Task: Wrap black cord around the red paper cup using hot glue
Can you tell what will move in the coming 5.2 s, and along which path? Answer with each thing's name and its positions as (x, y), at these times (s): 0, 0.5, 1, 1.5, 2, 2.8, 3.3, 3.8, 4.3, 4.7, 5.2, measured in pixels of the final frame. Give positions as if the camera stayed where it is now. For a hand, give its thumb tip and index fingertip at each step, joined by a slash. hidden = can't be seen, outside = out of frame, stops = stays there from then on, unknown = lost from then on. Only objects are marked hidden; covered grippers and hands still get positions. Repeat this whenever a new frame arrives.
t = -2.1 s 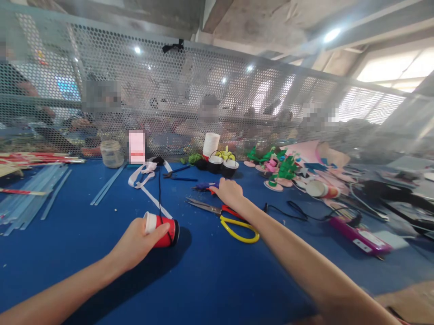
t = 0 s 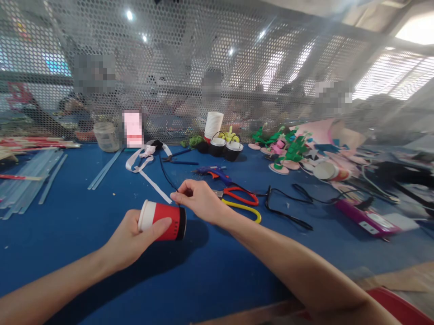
red paper cup: (163, 221) (163, 222) (153, 212) (153, 211) (157, 217) (162, 222) (163, 221) (158, 216) stops
black cord: (172, 187) (171, 189) (162, 180) (162, 183) (162, 190) (158, 186) (158, 183) (155, 179) stops
blue hot glue gun: (215, 173) (215, 173) (215, 173) (215, 173) (215, 173) (215, 173) (212, 172) (215, 179) (207, 209) (206, 216) (205, 223)
left hand: (172, 223)/(162, 236) (171, 222)/(160, 236) (157, 193)/(158, 201) (161, 199)/(165, 205) (165, 202)/(170, 210) (172, 213)/(169, 225) (171, 214)/(168, 227) (169, 207)/(164, 221) (168, 204)/(168, 214) (166, 206)/(168, 210) (166, 206)/(168, 211)
right hand: (171, 195)/(179, 200) (169, 198)/(177, 202) (175, 191)/(181, 200) (167, 202)/(176, 209) (174, 227)/(185, 229) (185, 198)/(176, 195) (211, 173)/(213, 169) (209, 193)/(209, 197) (202, 220)/(206, 224) (204, 224)/(208, 232) (208, 229)/(213, 237)

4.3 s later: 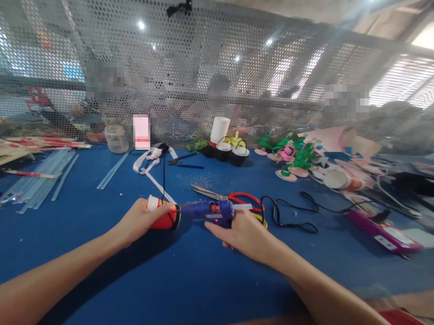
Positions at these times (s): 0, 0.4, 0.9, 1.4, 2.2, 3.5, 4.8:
blue hot glue gun: (212, 211) (212, 218) (210, 226) (212, 221) (213, 215) (213, 211) (212, 224)
left hand: (174, 205)/(173, 216) (172, 207)/(173, 211) (171, 207)/(173, 212) (173, 208)/(172, 213) (173, 208)/(170, 220) (174, 210)/(159, 226) (173, 208)/(171, 217)
right hand: (208, 222)/(211, 227) (209, 227)/(213, 235) (213, 232)/(217, 240) (213, 229)/(219, 236) (214, 226)/(223, 235) (212, 220)/(218, 230) (217, 234)/(219, 241)

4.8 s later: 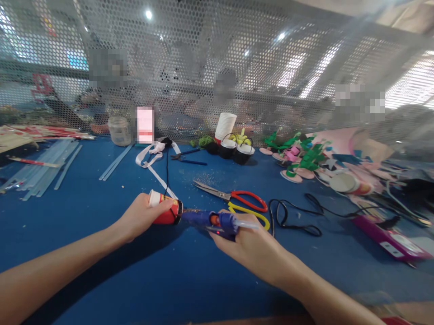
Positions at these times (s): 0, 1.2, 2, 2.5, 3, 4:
red paper cup: (165, 209) (167, 211) (166, 210) (162, 201) (162, 199) (166, 204)
black cord: (167, 176) (166, 176) (167, 175) (163, 171) (162, 169) (166, 171)
blue hot glue gun: (214, 220) (210, 204) (216, 218) (223, 186) (219, 172) (207, 173)
left hand: (175, 202)/(173, 211) (177, 205)/(162, 222) (174, 204)/(173, 213) (169, 193)/(171, 201) (170, 197)/(167, 212) (173, 205)/(165, 220)
right hand: (219, 230)/(221, 238) (210, 213)/(213, 220) (217, 228)/(220, 236) (221, 200)/(222, 199) (217, 178)/(221, 189) (231, 175)/(236, 181)

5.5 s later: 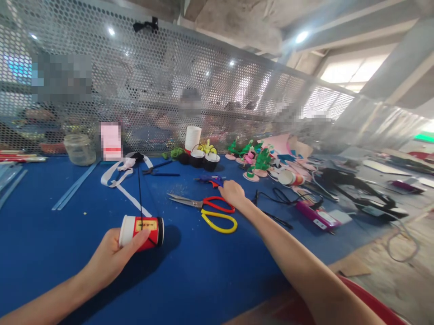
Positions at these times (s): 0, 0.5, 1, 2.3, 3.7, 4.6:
red paper cup: (142, 232) (147, 241) (146, 241) (150, 246) (147, 249) (141, 239)
black cord: (140, 195) (145, 199) (167, 192) (159, 201) (154, 206) (149, 205)
left hand: (151, 232)/(140, 251) (156, 244)/(153, 259) (153, 230)/(150, 245) (159, 251)/(148, 271) (153, 245)/(148, 261) (148, 224)/(156, 229)
right hand: (219, 187)/(222, 186) (140, 229)/(141, 229) (164, 202)/(166, 205) (158, 216)/(163, 221) (153, 225)/(162, 233) (159, 237)/(169, 240)

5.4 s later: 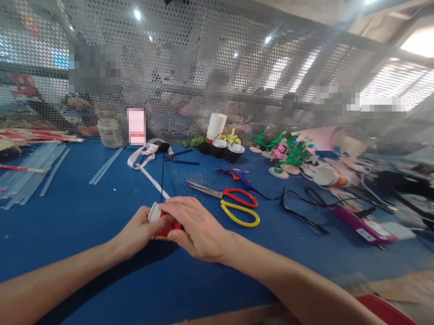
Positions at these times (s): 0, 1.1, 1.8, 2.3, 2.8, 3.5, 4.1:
red paper cup: (165, 223) (159, 211) stops
blue hot glue gun: (235, 174) (226, 168) (204, 219) (204, 225) (204, 226) (205, 223) (207, 217)
left hand: (178, 216)/(165, 233) (169, 200)/(166, 212) (169, 202)/(170, 210) (170, 200)/(168, 210) (170, 199)/(167, 211) (169, 203)/(168, 212) (170, 206)/(168, 216)
right hand: (166, 237)/(156, 212) (219, 181)/(220, 185) (206, 225)/(211, 233) (212, 234)/(211, 237) (213, 234)/(211, 238) (213, 231)/(215, 238) (211, 224)/(216, 233)

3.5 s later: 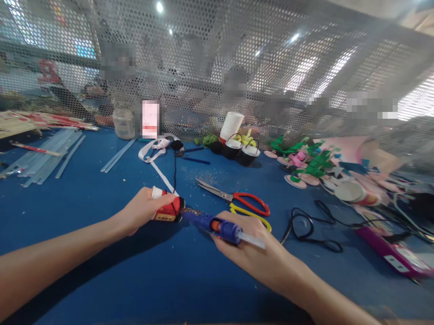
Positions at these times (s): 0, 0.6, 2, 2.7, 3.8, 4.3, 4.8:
blue hot glue gun: (216, 225) (219, 218) (221, 211) (222, 210) (219, 221) (222, 212) (227, 206)
left hand: (178, 198)/(175, 208) (178, 201)/(176, 211) (178, 200)/(175, 215) (178, 201)/(169, 217) (178, 198)/(173, 212) (177, 200)/(170, 217) (178, 206)/(159, 220)
right hand: (222, 234)/(224, 242) (221, 226)/(226, 236) (219, 222)/(228, 233) (218, 223)/(228, 233) (222, 231)/(229, 241) (219, 225)/(222, 233) (221, 221)/(229, 230)

